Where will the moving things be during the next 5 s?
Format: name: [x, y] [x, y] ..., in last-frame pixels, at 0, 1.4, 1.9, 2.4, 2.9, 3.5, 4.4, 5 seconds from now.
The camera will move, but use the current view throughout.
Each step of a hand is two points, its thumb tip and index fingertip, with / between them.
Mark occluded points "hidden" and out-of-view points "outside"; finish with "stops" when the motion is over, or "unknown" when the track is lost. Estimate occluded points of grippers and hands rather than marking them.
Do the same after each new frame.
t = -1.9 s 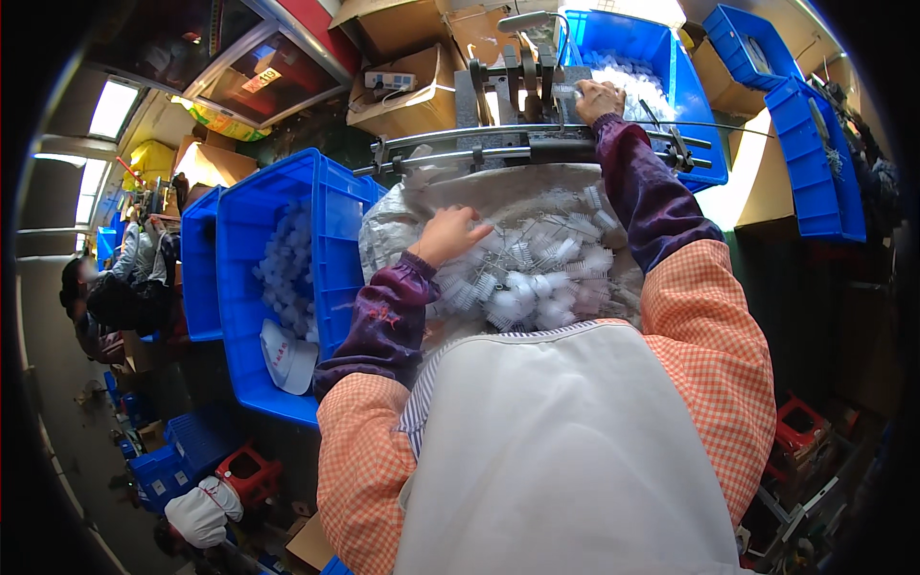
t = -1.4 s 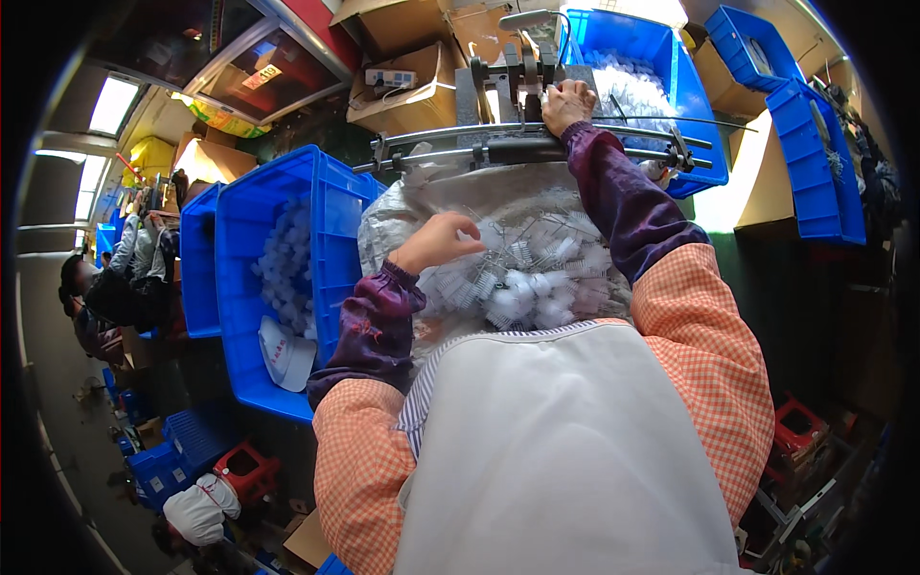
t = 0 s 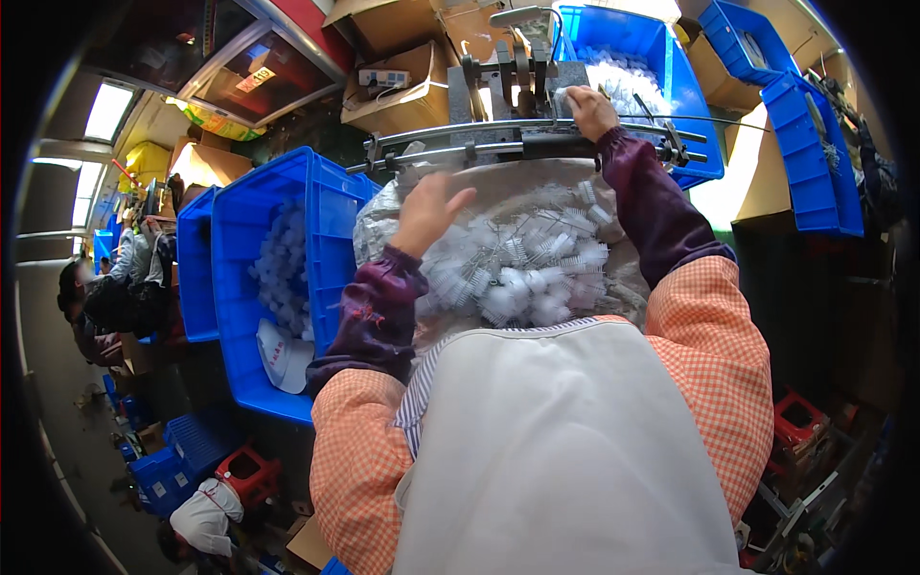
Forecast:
small white bristle brush: [562, 95] [532, 90] hidden hidden hidden hidden hidden hidden
small white bristle brush: hidden hidden [450, 201] [528, 163] [554, 86] [558, 88] [572, 89] hidden
small white bristle brush: hidden hidden hidden hidden hidden hidden [447, 204] [517, 175]
metal sliding machine carriage with black sleeve: [553, 145] [500, 147] [554, 144] stops
left hand: [471, 193]/[450, 184] [445, 224]/[451, 219] [468, 193]/[472, 182] [510, 167]/[516, 155] [464, 242]/[459, 232] [454, 245]/[449, 228] [440, 203]/[447, 191] [516, 181]/[512, 161]
right hand: [559, 107]/[556, 100] [533, 94]/[540, 89] [585, 91]/[583, 82] [545, 154]/[531, 136] [560, 88]/[561, 83] [570, 93]/[575, 86] [573, 94]/[575, 87] [541, 171]/[521, 151]

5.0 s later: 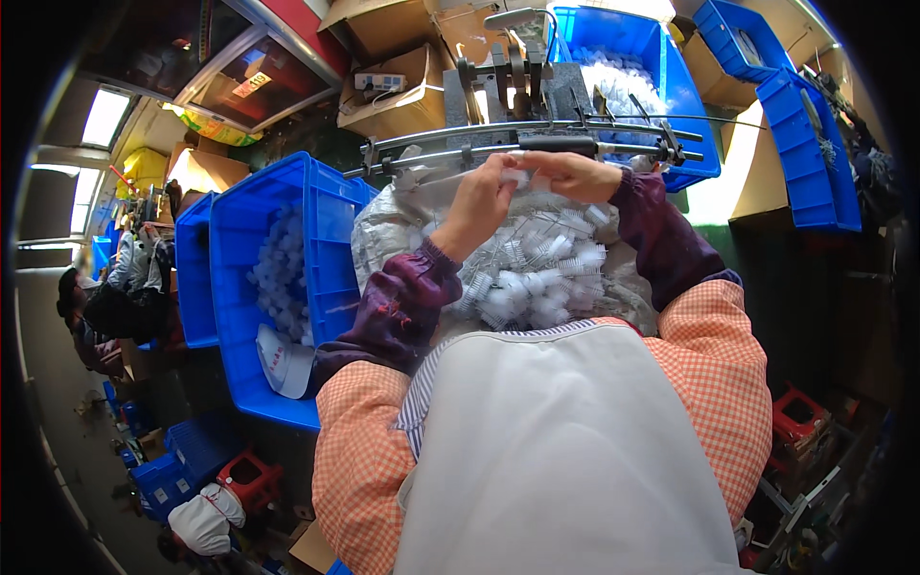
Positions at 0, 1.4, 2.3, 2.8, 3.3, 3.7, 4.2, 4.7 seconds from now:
small white bristle brush: [516, 177] [550, 89] [556, 89] [530, 93] hidden hidden hidden hidden
small white bristle brush: hidden hidden hidden [477, 231] [498, 232] [544, 237] [549, 109] [550, 87]
metal sliding machine carriage with black sleeve: [549, 145] [552, 145] [553, 146] [499, 149] [552, 145] stops
left hand: [514, 183]/[510, 163] [468, 241]/[453, 233] [466, 250]/[468, 235] [471, 244]/[474, 236] [499, 234]/[505, 225] [533, 240]/[546, 232] [505, 215]/[502, 204] [450, 239]/[437, 234]
right hand: [539, 173]/[520, 153] [557, 90]/[558, 85] [570, 97]/[576, 87] [533, 99]/[538, 92] [581, 92]/[579, 86] [600, 102]/[605, 96] [551, 116]/[550, 110] [563, 90]/[556, 83]

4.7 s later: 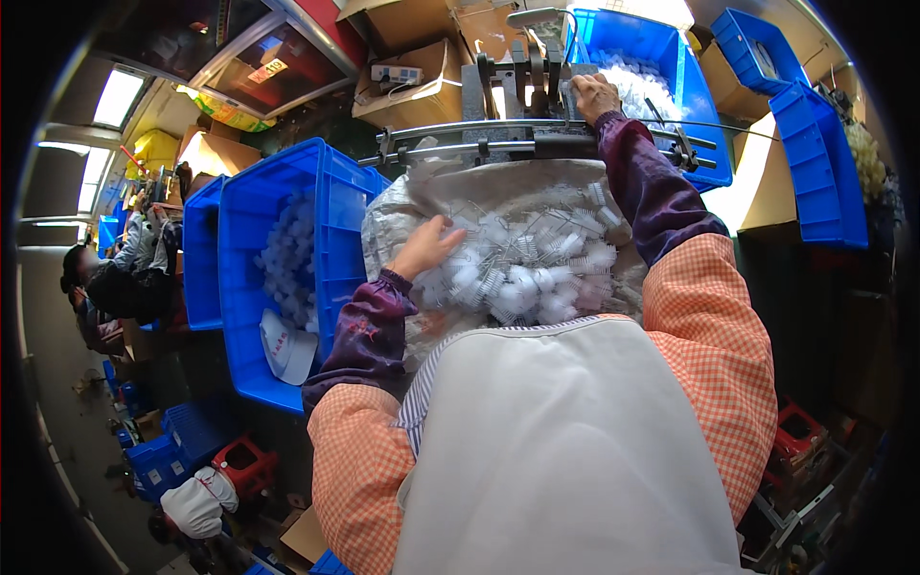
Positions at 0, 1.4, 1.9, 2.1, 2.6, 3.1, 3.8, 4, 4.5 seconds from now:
small white bristle brush: hidden [449, 210] [497, 190] [526, 176] [573, 89] [568, 88] [571, 89] [558, 88] [561, 89]
small white bristle brush: hidden hidden hidden hidden hidden [469, 214] [492, 210] [499, 211] [502, 207]
metal sliding machine carriage with black sleeve: [565, 145] [535, 146] [566, 145] [566, 145] [568, 145] [567, 146] [567, 145] [553, 147] [547, 146]
left hand: [462, 233]/[448, 227] [446, 210]/[450, 200] [498, 195]/[495, 178] [527, 184]/[523, 163] [457, 248]/[459, 231] [474, 217]/[480, 211] [493, 213]/[502, 205] [506, 215]/[514, 207] [508, 209]/[513, 202]
right hand: [580, 92]/[574, 84] [561, 98]/[567, 93] [631, 85]/[633, 77] [600, 120]/[597, 105] [581, 93]/[580, 86] [575, 90]/[577, 85] [584, 100]/[593, 92] [571, 101]/[579, 93] [572, 99]/[577, 91]

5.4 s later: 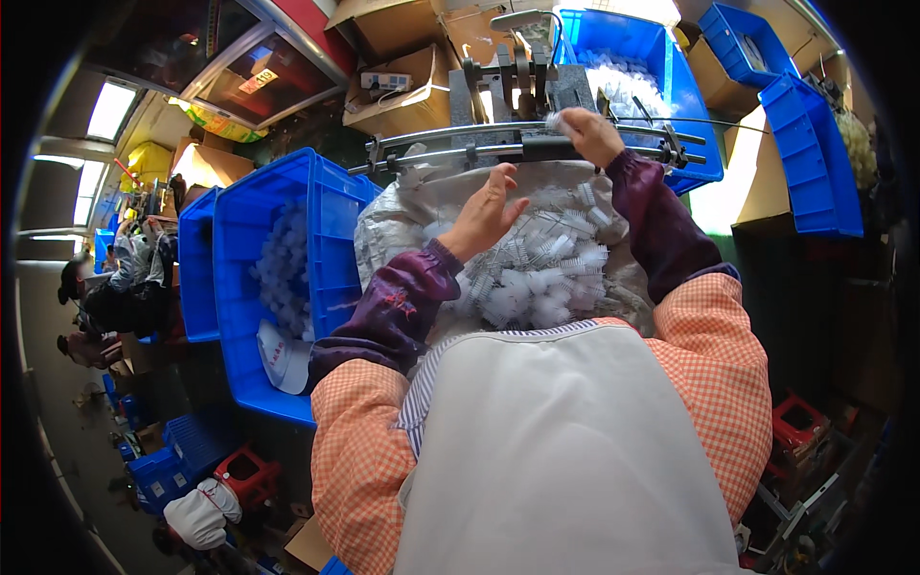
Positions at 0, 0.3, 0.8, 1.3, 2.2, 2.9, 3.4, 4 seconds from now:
small white bristle brush: [556, 122] [556, 89] [554, 89] [537, 89] hidden hidden hidden hidden
small white bristle brush: hidden hidden hidden [492, 207] [521, 177] [556, 90] stops
metal sliding machine carriage with black sleeve: [555, 148] [555, 147] [553, 147] [527, 148] [555, 148] stops
left hand: [523, 205]/[512, 175] [496, 228]/[489, 203] [488, 229]/[488, 210] [493, 213]/[499, 197] [512, 178]/[517, 161] [503, 222]/[502, 218] [500, 190]/[503, 173] [482, 232]/[486, 216]
right hand: [559, 132]/[555, 127] [565, 93]/[561, 88] [561, 91]/[564, 85] [548, 101]/[556, 93] [614, 86]/[623, 73] [564, 93]/[563, 87] stops

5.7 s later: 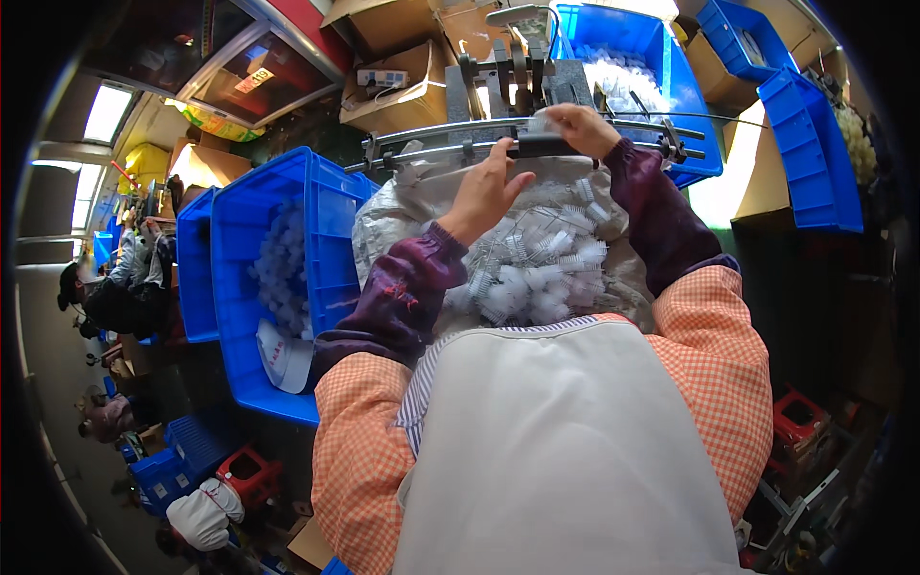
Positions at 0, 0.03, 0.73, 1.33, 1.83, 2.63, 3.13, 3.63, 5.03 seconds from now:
small white bristle brush: [542, 122] [546, 107] [552, 83] [547, 83] [548, 83] [531, 89] hidden hidden hidden
small white bristle brush: hidden hidden hidden hidden [496, 227] [493, 204] [502, 195] [534, 164] [553, 85]
metal sliding machine carriage with black sleeve: [549, 145] [549, 145] [550, 141] [548, 141] [548, 143] [509, 145] [554, 141] stops
left hand: [526, 168]/[521, 150] [523, 179]/[517, 163] [514, 234]/[507, 224] [496, 236]/[501, 225] [497, 226]/[500, 223] [482, 202]/[489, 200] [487, 195]/[493, 191] [518, 174]/[519, 164] [469, 235]/[467, 232]
right hand: [549, 130]/[537, 119] [554, 116]/[546, 107] [557, 85]/[559, 80] [557, 86]/[559, 79] [554, 86]/[556, 80] [536, 94]/[543, 88] [589, 85]/[591, 79] [548, 154]/[536, 146] [563, 95]/[571, 87]

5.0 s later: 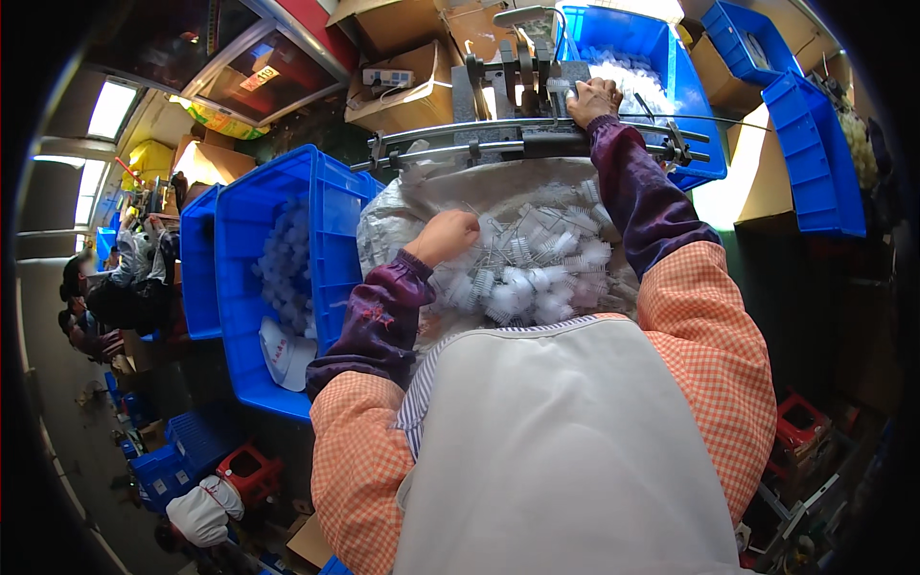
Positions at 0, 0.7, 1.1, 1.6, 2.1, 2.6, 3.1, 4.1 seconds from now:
small white bristle brush: hidden hidden [449, 220] [529, 162] [569, 92] [558, 85] stops
small white bristle brush: hidden hidden hidden hidden hidden hidden [468, 213] [468, 191]
left hand: [474, 235]/[472, 232] [445, 250]/[449, 242] [439, 218]/[448, 209] [509, 186]/[509, 170] [452, 236]/[434, 224] [466, 241]/[454, 228] [470, 221]/[470, 210] [456, 184]/[459, 172]
right hand: [570, 96]/[578, 88] [573, 96]/[577, 88] [618, 81]/[625, 68] [543, 162]/[531, 158] [575, 98]/[575, 92] [567, 88]/[567, 81] [571, 91]/[573, 80] [571, 95]/[576, 88]

